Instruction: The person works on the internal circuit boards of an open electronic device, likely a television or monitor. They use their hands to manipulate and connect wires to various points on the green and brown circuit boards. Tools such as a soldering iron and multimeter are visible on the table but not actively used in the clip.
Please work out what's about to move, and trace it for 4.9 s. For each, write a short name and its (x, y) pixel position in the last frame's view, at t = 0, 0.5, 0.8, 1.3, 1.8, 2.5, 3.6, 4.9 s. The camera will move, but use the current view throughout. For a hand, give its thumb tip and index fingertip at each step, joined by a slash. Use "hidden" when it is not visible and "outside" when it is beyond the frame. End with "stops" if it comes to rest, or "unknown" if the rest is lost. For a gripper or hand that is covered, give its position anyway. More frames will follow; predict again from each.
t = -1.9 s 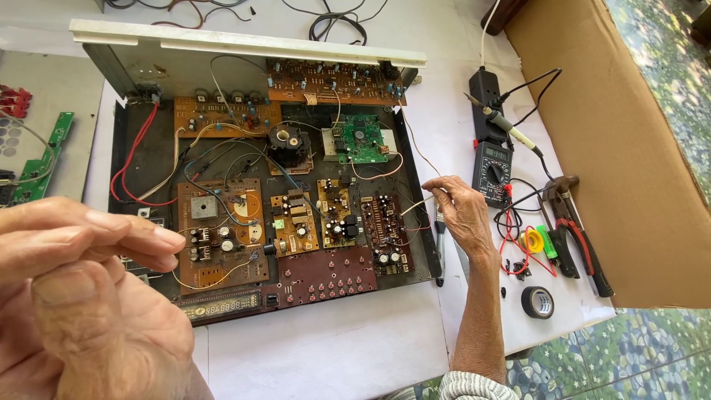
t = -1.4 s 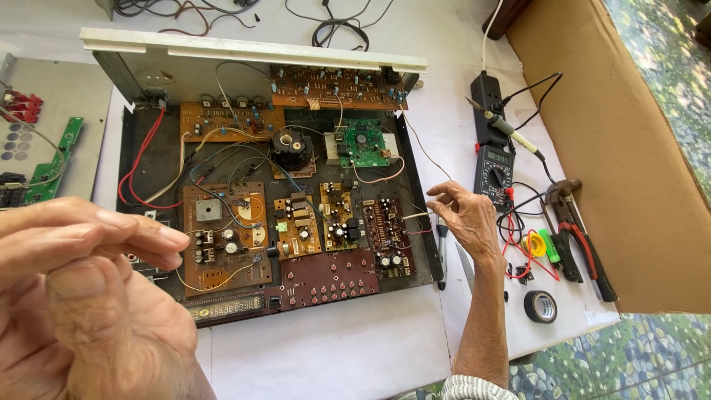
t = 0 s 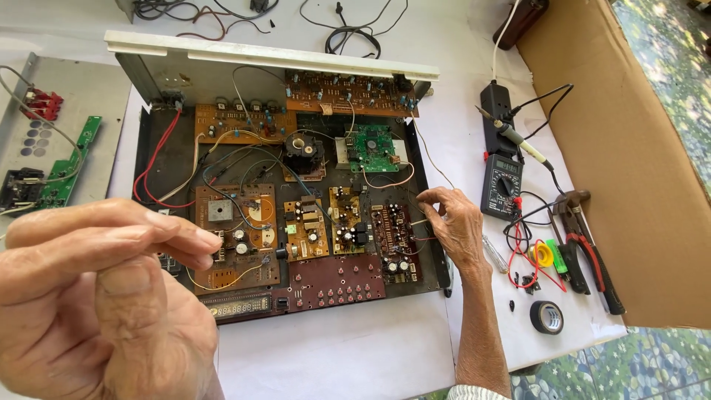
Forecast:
long cream-white wire: (447, 180) (438, 172) (437, 170) (428, 158) (420, 134) (420, 134) (433, 163) (442, 182)
left hand: (169, 250)/(171, 239) (115, 254)/(128, 241) (129, 252)/(141, 239) (130, 256)/(140, 241) (148, 249)/(159, 240) (155, 245)/(165, 234) (170, 248)/(179, 242) (113, 253)/(126, 247)
right hand: (420, 205)/(416, 202) (410, 213)/(416, 204) (421, 202)/(416, 197) (411, 184)/(417, 182) (406, 169)/(406, 137) (412, 174)/(414, 148) (406, 189)/(411, 190) (422, 229)/(421, 218)

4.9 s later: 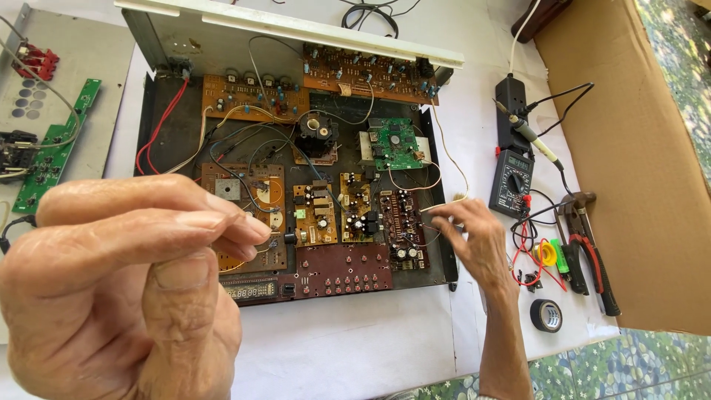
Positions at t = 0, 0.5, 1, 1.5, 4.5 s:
long cream-white wire: (461, 176) (453, 160) (451, 157) (443, 138) (449, 157)
left hand: (145, 235)/(157, 228) (141, 217)/(153, 212) (166, 222)/(177, 216) (207, 237)/(214, 230) (200, 233)/(203, 222)
right hand: (434, 222)/(433, 212) (424, 176)/(426, 176) (429, 179)/(436, 179) (408, 167)/(414, 162) (429, 182)/(434, 183)

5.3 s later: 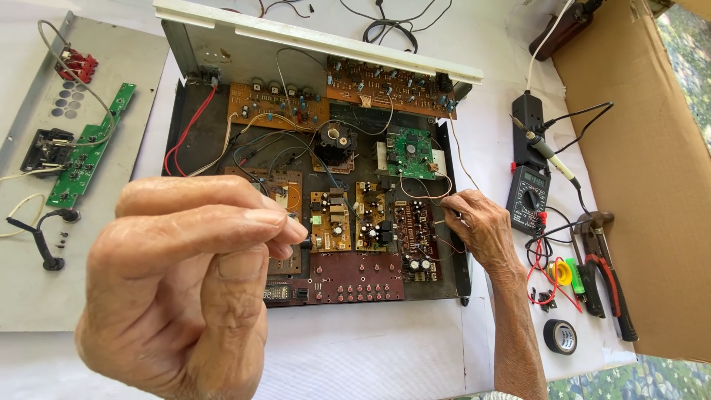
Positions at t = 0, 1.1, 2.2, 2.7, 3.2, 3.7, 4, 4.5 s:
long cream-white wire: (470, 180) (467, 178) (475, 183) (483, 187) (483, 184) (474, 182) (462, 171) (450, 134)
left hand: (253, 226)/(257, 222) (254, 232)/(262, 226) (248, 229)/(252, 228) (248, 238)/(247, 222) (250, 242)/(245, 229) (237, 247)/(243, 235) (235, 246)/(247, 236) (253, 234)/(263, 231)
right hand: (446, 207)/(443, 205) (435, 206)/(427, 191) (446, 220)/(435, 222) (451, 220)/(436, 218) (434, 230)/(432, 224) (436, 217)/(435, 217) (450, 191)/(454, 188) (437, 182)/(440, 142)

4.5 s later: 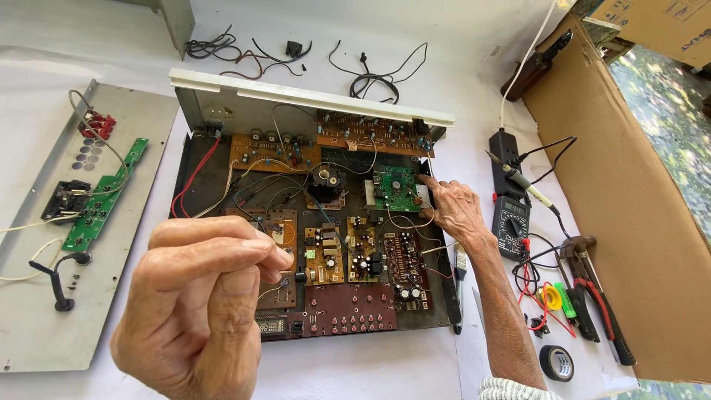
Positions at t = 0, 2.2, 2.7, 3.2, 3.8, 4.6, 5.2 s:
long cream-white wire: (431, 170) (458, 218) (461, 217) (461, 217) (433, 171) (433, 171) (460, 211)
right hand: (422, 214)/(422, 178) (461, 234)/(462, 229) (459, 232)/(469, 217) (466, 230)/(470, 212) (424, 207)/(422, 180) (413, 213)/(418, 182) (463, 211)/(465, 207)

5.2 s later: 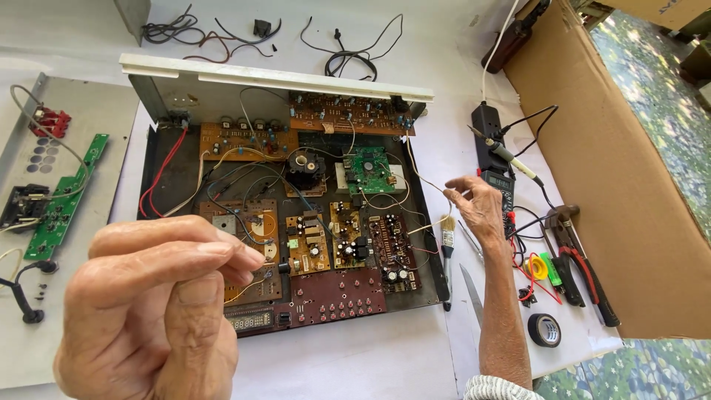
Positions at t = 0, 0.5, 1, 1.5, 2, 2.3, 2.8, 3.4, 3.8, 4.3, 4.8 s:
long cream-white wire: (441, 191) (433, 195) (418, 186) (411, 191) (390, 177) (395, 172) (416, 162) (417, 159) (409, 165) (408, 164) (403, 157)
left hand: (204, 264)/(207, 259) (192, 264)/(197, 254) (198, 266)/(202, 259) (207, 260)/(211, 258) (209, 267)/(212, 257) (208, 266)/(215, 255) (218, 260)/(221, 258) stops
right hand: (445, 190)/(446, 186) (434, 203)/(432, 198) (420, 193)/(419, 189) (416, 188)/(413, 187) (388, 183)/(388, 179) (398, 166)/(399, 163) (417, 159)/(420, 158) (417, 161)/(419, 152) (412, 167)/(412, 165) (413, 171)/(410, 163) (406, 159)/(400, 155)

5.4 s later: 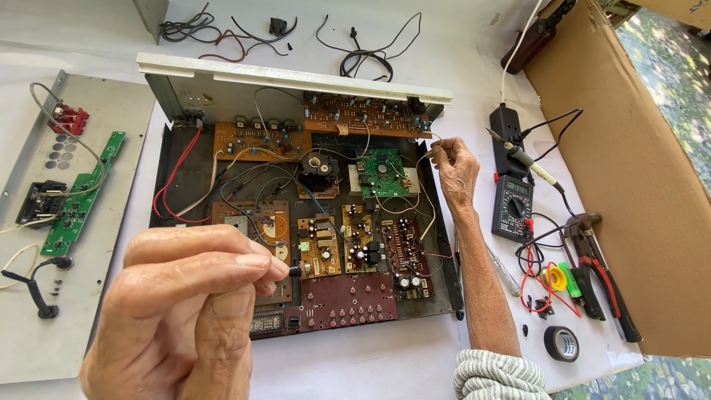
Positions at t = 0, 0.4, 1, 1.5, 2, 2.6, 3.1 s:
long cream-white wire: (427, 154) (424, 157) (423, 164) (423, 164) (421, 163) (412, 182) (417, 175)
right hand: (435, 147)/(433, 148) (428, 156)/(426, 156) (437, 164)/(446, 154) (431, 170)/(429, 168) (427, 165)/(428, 165) (413, 188)/(417, 181) (422, 185)/(415, 178)

